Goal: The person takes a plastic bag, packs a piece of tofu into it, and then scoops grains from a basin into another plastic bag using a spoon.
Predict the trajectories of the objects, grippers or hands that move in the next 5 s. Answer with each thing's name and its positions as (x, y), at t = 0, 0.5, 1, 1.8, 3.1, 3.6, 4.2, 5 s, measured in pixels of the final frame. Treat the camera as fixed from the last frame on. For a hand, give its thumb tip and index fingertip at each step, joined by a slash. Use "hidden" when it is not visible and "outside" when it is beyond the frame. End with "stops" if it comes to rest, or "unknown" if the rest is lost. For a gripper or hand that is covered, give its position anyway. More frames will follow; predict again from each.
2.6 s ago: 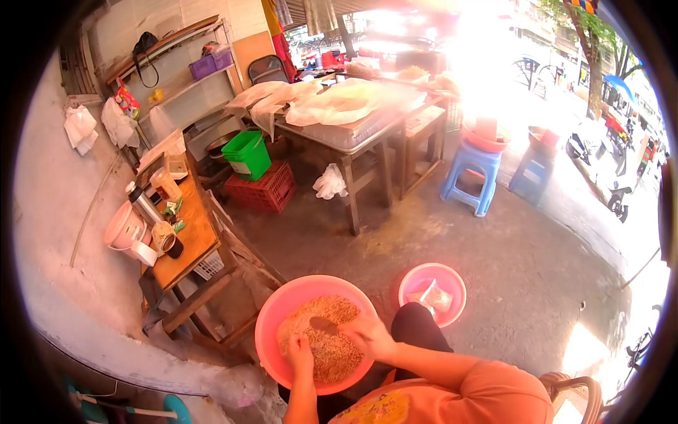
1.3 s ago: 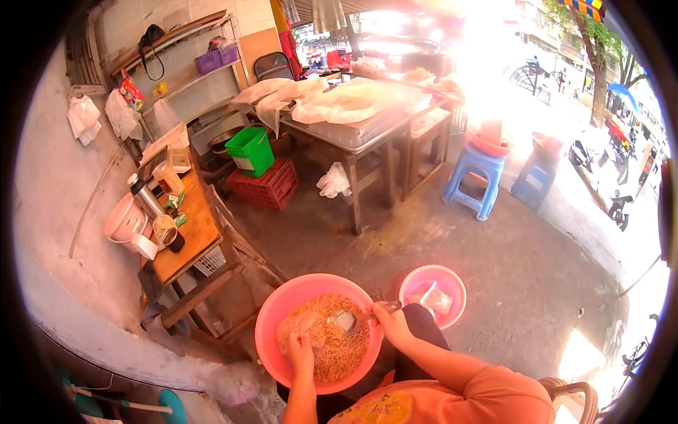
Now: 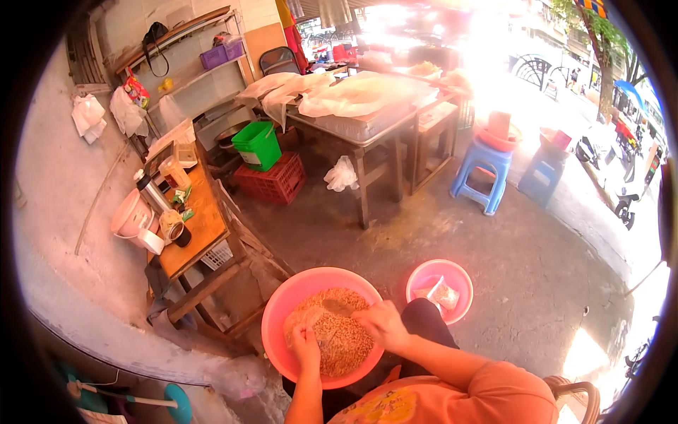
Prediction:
metal spoon: (345, 312) (345, 300) (358, 305) (329, 333) (357, 295) (329, 328) (343, 314) (371, 307)
clear plastic bag of grains: (303, 319) (303, 319) (303, 320) (303, 322) (293, 326) (286, 328) (307, 321) (313, 319)
left hand: (308, 327)/(307, 326) (309, 326)/(308, 326) (308, 325)/(310, 328) (311, 326)/(308, 325) (266, 320)/(273, 318) (258, 324)/(263, 324) (314, 327)/(314, 321) (320, 326)/(312, 315)
right hand: (361, 323)/(357, 315) (361, 317)/(355, 308) (374, 313)/(370, 308) (350, 340)/(341, 333) (369, 301)/(365, 294) (344, 334)/(334, 329) (357, 318)/(351, 312) (390, 300)/(379, 303)

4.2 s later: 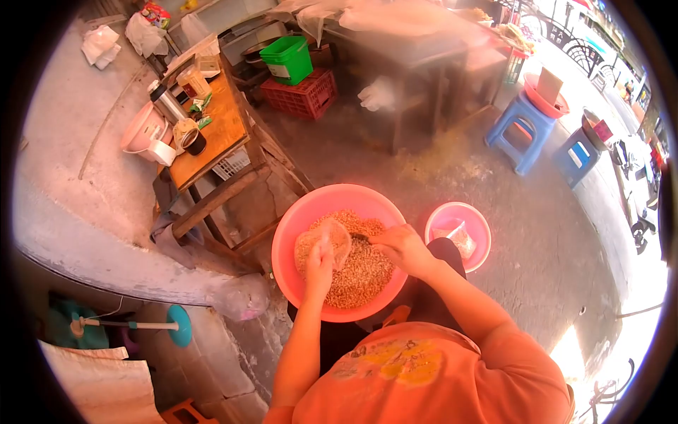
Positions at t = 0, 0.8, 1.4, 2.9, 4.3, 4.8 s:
metal spoon: (367, 240) (399, 237) (393, 244) (357, 248) (391, 249) (362, 242)
right hand: (380, 246)/(375, 238) (421, 232)/(409, 234) (407, 243)/(402, 243) (377, 263)/(371, 255) (419, 240)/(409, 241) (381, 258)/(376, 248)

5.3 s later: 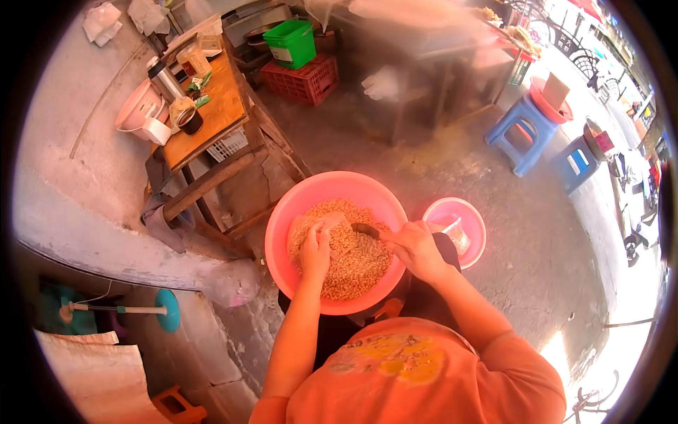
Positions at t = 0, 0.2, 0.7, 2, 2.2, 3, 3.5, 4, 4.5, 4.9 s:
metal spoon: (373, 233) (356, 197) (384, 228) (344, 242) (385, 227) (340, 237) (396, 234) (336, 237) (393, 244) (334, 242)
left hand: (326, 231)/(323, 223) (326, 232)/(323, 223) (326, 230)/(324, 225) (328, 238)/(323, 223) (326, 239)/(323, 222) (326, 241)/(314, 217) (330, 243)/(316, 217) (326, 238)/(310, 216) (329, 241)/(311, 218) (323, 240)/(305, 216)
right hand: (391, 248)/(384, 236) (373, 222)/(364, 209) (397, 249)/(386, 240) (366, 262)/(357, 250) (399, 240)/(395, 232) (359, 254)/(353, 243) (413, 229)/(402, 231) (355, 251)/(349, 242) (409, 241)/(400, 238) (356, 258)/(348, 248)

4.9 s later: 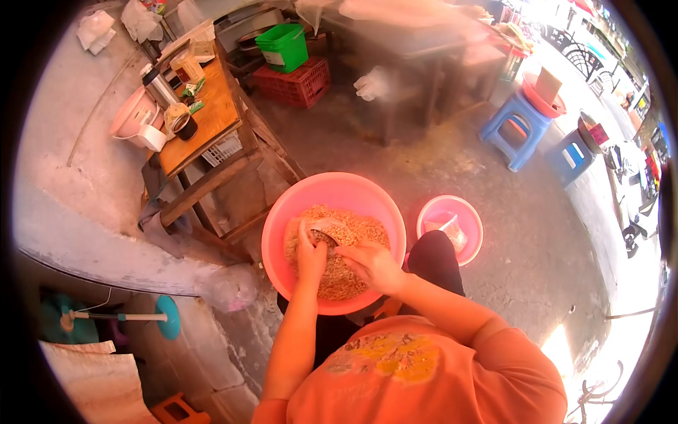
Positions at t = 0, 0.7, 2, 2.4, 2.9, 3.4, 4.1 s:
metal spoon: (329, 242) (382, 230) (331, 243) (382, 234) (360, 233) (382, 223) (337, 237)
right hand: (351, 257)/(343, 247) (407, 222)/(393, 226) (351, 258)/(343, 249) (391, 237)/(387, 233) (372, 239)/(365, 236) (394, 231)/(390, 228) (348, 248)/(343, 239)

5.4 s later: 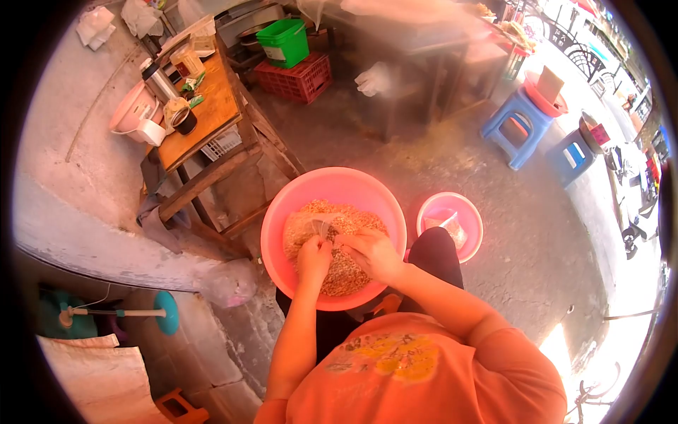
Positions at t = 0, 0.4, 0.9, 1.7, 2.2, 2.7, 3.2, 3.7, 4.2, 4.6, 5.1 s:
metal spoon: (331, 233) (384, 237) (339, 233) (387, 239) (332, 234) (386, 235) (333, 236) (382, 239) (354, 231) (370, 233) (385, 235)
right hand: (349, 247)/(343, 239) (394, 236)/(389, 236) (351, 243)/(347, 236) (406, 227)/(395, 231) (353, 248)/(346, 240) (397, 229)/(390, 232) (348, 251)/(340, 242) (393, 242)/(389, 239) (367, 240)/(362, 233) (382, 240)/(379, 236) (405, 224)/(391, 229)

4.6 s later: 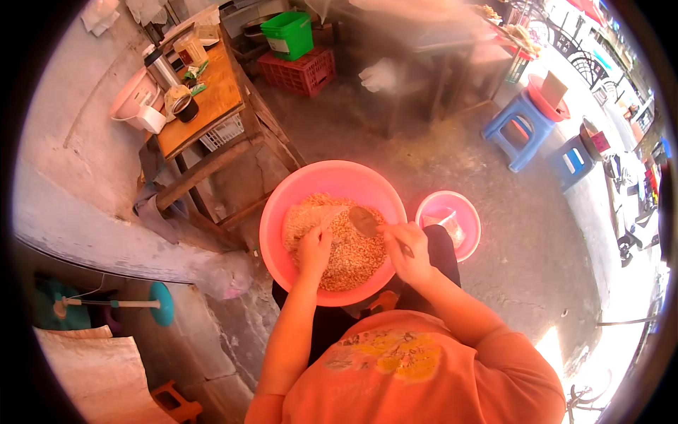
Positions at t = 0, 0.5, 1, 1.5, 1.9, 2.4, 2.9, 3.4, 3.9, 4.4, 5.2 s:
metal spoon: (373, 228) (388, 230) (379, 200) (377, 235) (388, 227) (345, 236) (388, 225) (357, 233) (389, 231) (344, 234) (370, 221)
right hand: (385, 235)/(382, 231) (408, 220)/(393, 225) (386, 221)/(383, 211) (389, 244)/(387, 239) (395, 219)/(388, 224) (353, 247)/(348, 237) (395, 234)/(393, 230) (369, 248)/(365, 238) (400, 228)/(394, 230) (364, 254)/(355, 242) (383, 229)/(375, 228)

